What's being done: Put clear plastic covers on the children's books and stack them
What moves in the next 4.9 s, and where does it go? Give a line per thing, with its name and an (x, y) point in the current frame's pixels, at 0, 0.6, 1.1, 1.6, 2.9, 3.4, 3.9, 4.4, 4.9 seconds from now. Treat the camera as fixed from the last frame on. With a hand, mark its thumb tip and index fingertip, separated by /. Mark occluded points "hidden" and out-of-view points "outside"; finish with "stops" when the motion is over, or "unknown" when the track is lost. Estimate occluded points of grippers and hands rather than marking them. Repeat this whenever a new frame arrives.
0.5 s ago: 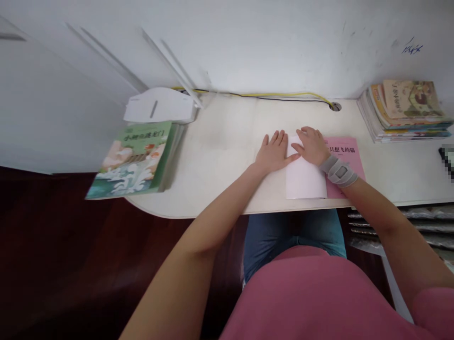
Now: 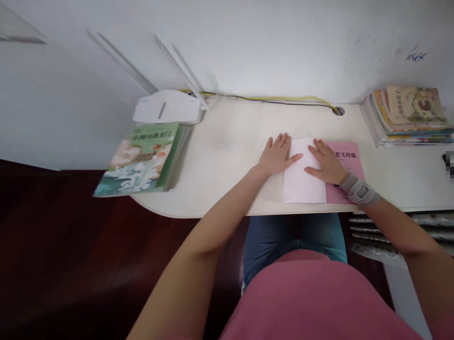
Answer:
pink children's book: (323, 172) (324, 173) (323, 173) (323, 172) (322, 173) (313, 165) (307, 168) stops
clear plastic book cover: (309, 173) (312, 173) (311, 172) (311, 172) (310, 173) (310, 154) (308, 166) stops
left hand: (301, 155)/(289, 137) (301, 157)/(289, 137) (330, 185)/(328, 170) (322, 183)/(323, 169) (260, 168)/(260, 174) (320, 175)/(324, 156) (314, 176)/(308, 154) (277, 143)/(272, 149) (278, 142)/(278, 142)
right hand: (304, 169)/(307, 147) (305, 164)/(307, 146) (318, 148)/(314, 138) (316, 153)/(313, 139) (313, 201)/(316, 175) (341, 181)/(335, 170) (316, 174)/(316, 158) (334, 142)/(336, 151) (335, 142)/(332, 140)

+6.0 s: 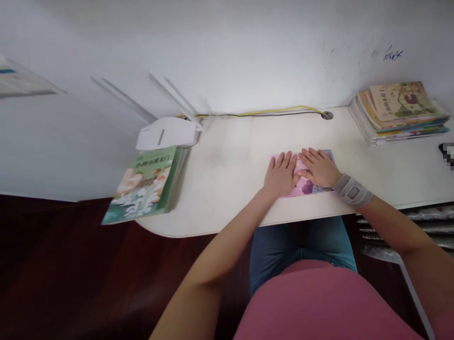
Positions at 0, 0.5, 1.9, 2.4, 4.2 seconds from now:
pink children's book: (303, 174) (304, 173) (305, 175) (305, 175) (411, 94)
clear plastic book cover: (303, 173) (304, 172) (305, 174) (305, 175) (411, 94)
left hand: (298, 172)/(293, 156) (281, 167)/(269, 156) (278, 157)/(276, 154) (281, 156)/(276, 157) (385, 95)/(384, 95)
right hand: (297, 173)/(298, 155) (318, 163)/(320, 150) (323, 149)/(327, 152) (328, 148)/(330, 149) (333, 150)/(335, 145)

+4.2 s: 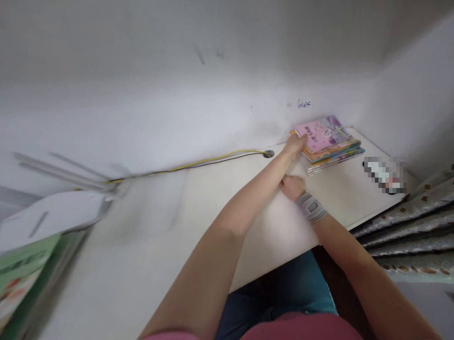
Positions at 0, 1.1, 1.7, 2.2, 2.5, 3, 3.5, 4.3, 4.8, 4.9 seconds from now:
clear plastic book cover: hidden (173, 200) (253, 190) (263, 212) (263, 213) (269, 211) stops
green children's book: (20, 283) (20, 283) (20, 283) (20, 283) (20, 283) outside outside (227, 222) (230, 223) (230, 222)
left hand: (307, 134)/(309, 133) (162, 227)/(167, 234) (167, 267)/(167, 241) (185, 283)/(199, 266) (192, 280)/(204, 266) (24, 306)/outside outside (180, 245)/(187, 232) (189, 255)/(184, 243) (190, 254)/(185, 242)
right hand: (281, 187)/(284, 181) (286, 182)/(289, 181) (262, 214)/(254, 194) (292, 234)/(283, 226) (285, 243)/(284, 225) (288, 242)/(285, 219) (287, 245)/(284, 223) (285, 243)/(281, 228) (253, 261)/(248, 244) (247, 265)/(244, 246)

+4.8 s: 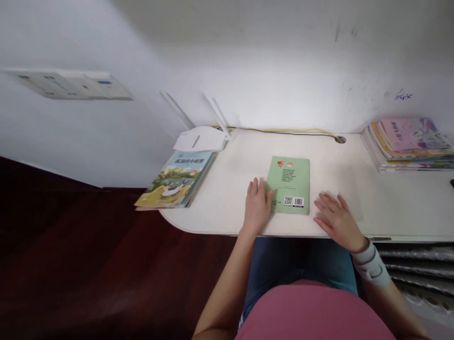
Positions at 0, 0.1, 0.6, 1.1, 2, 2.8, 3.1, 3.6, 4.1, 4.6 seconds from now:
clear plastic book cover: (319, 191) (319, 191) (319, 191) (319, 191) (315, 185) (312, 189) (312, 189) (311, 191) (309, 197) (309, 194)
green children's book: (289, 185) (289, 185) (294, 184) (304, 182) (312, 181) (299, 182) (299, 182) (300, 184) (300, 193) (299, 191)
left hand: (271, 192)/(265, 183) (271, 192)/(266, 183) (290, 191)/(288, 167) (328, 199)/(341, 186) (306, 215)/(299, 185) (320, 204)/(330, 194) (321, 205)/(330, 195) (325, 209)/(333, 198) (330, 215)/(334, 203) (333, 172)/(327, 167)
right hand: (318, 217)/(315, 203) (311, 218)/(309, 204) (309, 220)/(308, 200) (340, 203)/(344, 191) (338, 200)/(325, 186) (346, 205)/(341, 193) (341, 203)/(340, 192) (342, 204)/(340, 191) (339, 203)/(337, 192) (338, 186)/(337, 185)

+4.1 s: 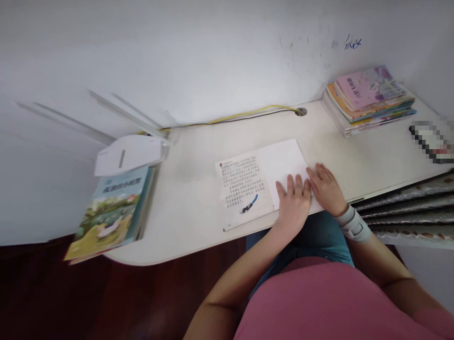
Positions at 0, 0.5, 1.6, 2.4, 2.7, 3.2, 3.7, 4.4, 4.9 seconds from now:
clear plastic book cover: (285, 180) (284, 179) (281, 182) (281, 176) (284, 176) (283, 178) (284, 175) (274, 190) (273, 189)
green children's book: (265, 184) (265, 182) (267, 184) (269, 176) (271, 178) (273, 178) (274, 173) (271, 187) (270, 187)
left hand: (303, 196)/(306, 182) (297, 151)/(291, 146) (301, 190)/(291, 162) (303, 186)/(297, 158) (311, 184)/(301, 155) (296, 188)/(284, 160) (296, 188)/(287, 158) (245, 173)/(231, 160) (240, 165)/(230, 155)
right hand: (311, 181)/(307, 170) (306, 164)/(305, 163) (307, 176)/(306, 153) (307, 178)/(304, 155) (307, 178)/(304, 155) (306, 177)/(308, 152) (308, 181)/(307, 153) (286, 210)/(283, 182) (287, 209)/(284, 181)

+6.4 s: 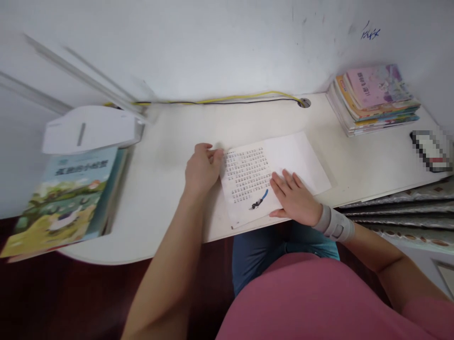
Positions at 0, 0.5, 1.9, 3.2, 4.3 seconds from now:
clear plastic book cover: (270, 183) (277, 177) (281, 177) (298, 175) (291, 182)
green children's book: (270, 179) (279, 174) (279, 175) (308, 170) (308, 170)
left hand: (220, 153)/(213, 147) (224, 163)/(225, 152) (252, 174)/(222, 157) (277, 133)/(296, 143) (304, 183)/(291, 164)
right hand: (270, 217)/(270, 181) (276, 210)/(277, 178) (284, 207)/(284, 179) (328, 156)/(322, 150) (337, 161)/(324, 136)

